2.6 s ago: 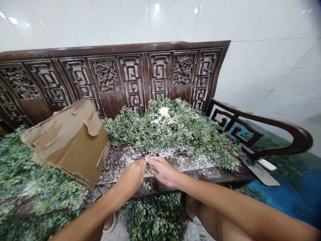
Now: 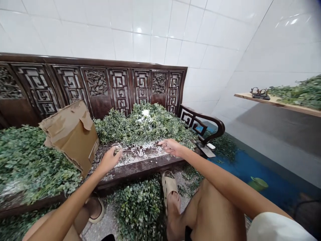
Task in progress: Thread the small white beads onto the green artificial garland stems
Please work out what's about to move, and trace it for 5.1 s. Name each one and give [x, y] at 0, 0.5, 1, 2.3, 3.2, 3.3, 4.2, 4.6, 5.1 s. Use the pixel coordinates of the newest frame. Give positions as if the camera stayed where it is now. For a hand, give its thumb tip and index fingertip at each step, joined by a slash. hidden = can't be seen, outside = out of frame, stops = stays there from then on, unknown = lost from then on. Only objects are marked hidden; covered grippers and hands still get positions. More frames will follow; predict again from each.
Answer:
green artificial leaf sprig: [117, 151] [118, 151] [115, 152] [135, 188] [127, 150] [129, 148] [126, 141] stops
left hand: [124, 150]/[122, 153] [125, 152]/[122, 154] [123, 152]/[121, 155] [137, 188]/[140, 185] [132, 150]/[131, 149] [134, 147]/[132, 147] [131, 139]/[130, 141] [131, 141]/[131, 141] [129, 140]/[129, 143]
right hand: [161, 144]/[160, 144] [176, 171]/[176, 170] unknown

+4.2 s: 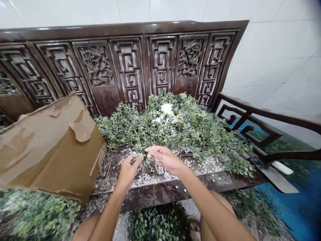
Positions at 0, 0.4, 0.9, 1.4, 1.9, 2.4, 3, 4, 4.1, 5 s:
green artificial leaf sprig: [137, 158] [139, 159] [137, 159] [135, 161] [135, 161] [135, 162] [135, 160] [143, 155] [140, 156] [134, 162]
handful of small white beads: hidden hidden [152, 151] [151, 153] [151, 155] [151, 158] [152, 153] hidden hidden [153, 157]
left hand: [144, 155]/[144, 157] [144, 158]/[145, 155] [141, 156]/[141, 159] [139, 157]/[140, 160] [139, 156]/[140, 159] [139, 157]/[140, 159] [139, 154]/[140, 156] [153, 153]/[153, 153] [151, 153]/[150, 153] [143, 159]/[143, 160]
right hand: [149, 151]/[146, 150] [146, 151]/[144, 152] [143, 151]/[142, 152] [141, 154]/[140, 155] [142, 154]/[140, 155] [143, 156]/[139, 156] [153, 149]/[151, 151] [158, 147]/[158, 154] [157, 146]/[158, 156] [146, 155]/[142, 155]

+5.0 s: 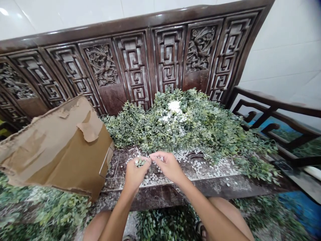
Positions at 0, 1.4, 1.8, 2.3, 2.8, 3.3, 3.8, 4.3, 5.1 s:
green artificial leaf sprig: hidden hidden hidden hidden [148, 151] [149, 156] [151, 162] [153, 164] [153, 165]
left hand: [150, 160]/[150, 161] [149, 162]/[148, 163] [149, 162]/[149, 165] outside/[170, 216] [148, 151]/[149, 147] [149, 153]/[150, 150] [153, 160]/[156, 158] [152, 160]/[152, 169] [152, 161]/[152, 170]
right hand: [152, 157]/[149, 156] [153, 160]/[146, 160] [153, 163]/[145, 162] [174, 144]/[170, 147] [168, 147]/[169, 153] [160, 152]/[160, 154] [157, 155]/[153, 154] [155, 157]/[152, 156] [154, 157]/[151, 158]

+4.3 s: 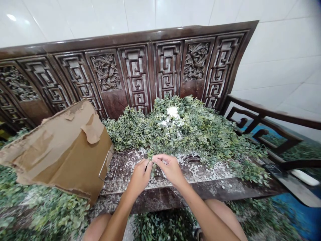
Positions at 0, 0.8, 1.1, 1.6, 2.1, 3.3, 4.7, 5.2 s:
green artificial leaf sprig: [152, 166] [152, 167] [152, 167] [152, 168] [151, 168] [149, 167] [148, 165] [146, 163]
handful of small white beads: [164, 161] [163, 163] [163, 163] [163, 164] hidden hidden [162, 167] [166, 169]
left hand: [152, 162]/[151, 171] [152, 163]/[151, 172] [151, 165]/[153, 173] [152, 164]/[151, 174] [152, 163]/[152, 171] [150, 162]/[148, 168] [150, 163]/[146, 169] [144, 157]/[146, 159]
right hand: [154, 159]/[151, 158] [154, 159]/[150, 160] [153, 160]/[149, 161] [153, 161]/[148, 163] [155, 159]/[151, 160] [154, 161]/[150, 161] [155, 163]/[148, 161] [160, 161]/[159, 159]

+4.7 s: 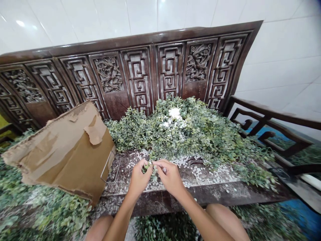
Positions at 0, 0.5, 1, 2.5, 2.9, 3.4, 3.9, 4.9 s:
left hand: [151, 165]/[148, 170] [145, 159]/[147, 160] [152, 162]/[153, 162] [152, 165]/[153, 170] [151, 165]/[153, 169] [153, 165]/[155, 167] [152, 164]/[154, 165] [152, 164]/[153, 170]
right hand: [157, 165]/[150, 163] [162, 162]/[161, 161] [161, 160]/[158, 160] [156, 161]/[155, 165] [157, 163]/[155, 165] [157, 163]/[155, 165] [156, 163]/[154, 165] [156, 165]/[152, 166]

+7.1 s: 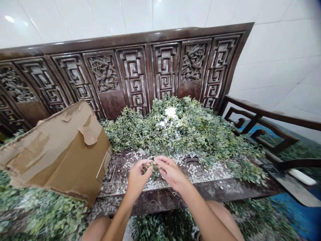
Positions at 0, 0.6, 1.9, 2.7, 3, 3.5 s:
green artificial leaf sprig: [151, 169] [151, 172] [151, 174] stops
left hand: [153, 167]/[153, 162] [151, 165]/[152, 164] [152, 167]/[152, 167] [152, 167]/[153, 168] stops
right hand: [155, 161]/[155, 161] [154, 164]/[153, 162] [155, 167]/[155, 164] [155, 168]/[155, 167] [155, 169]/[155, 167] [155, 170]/[156, 169]

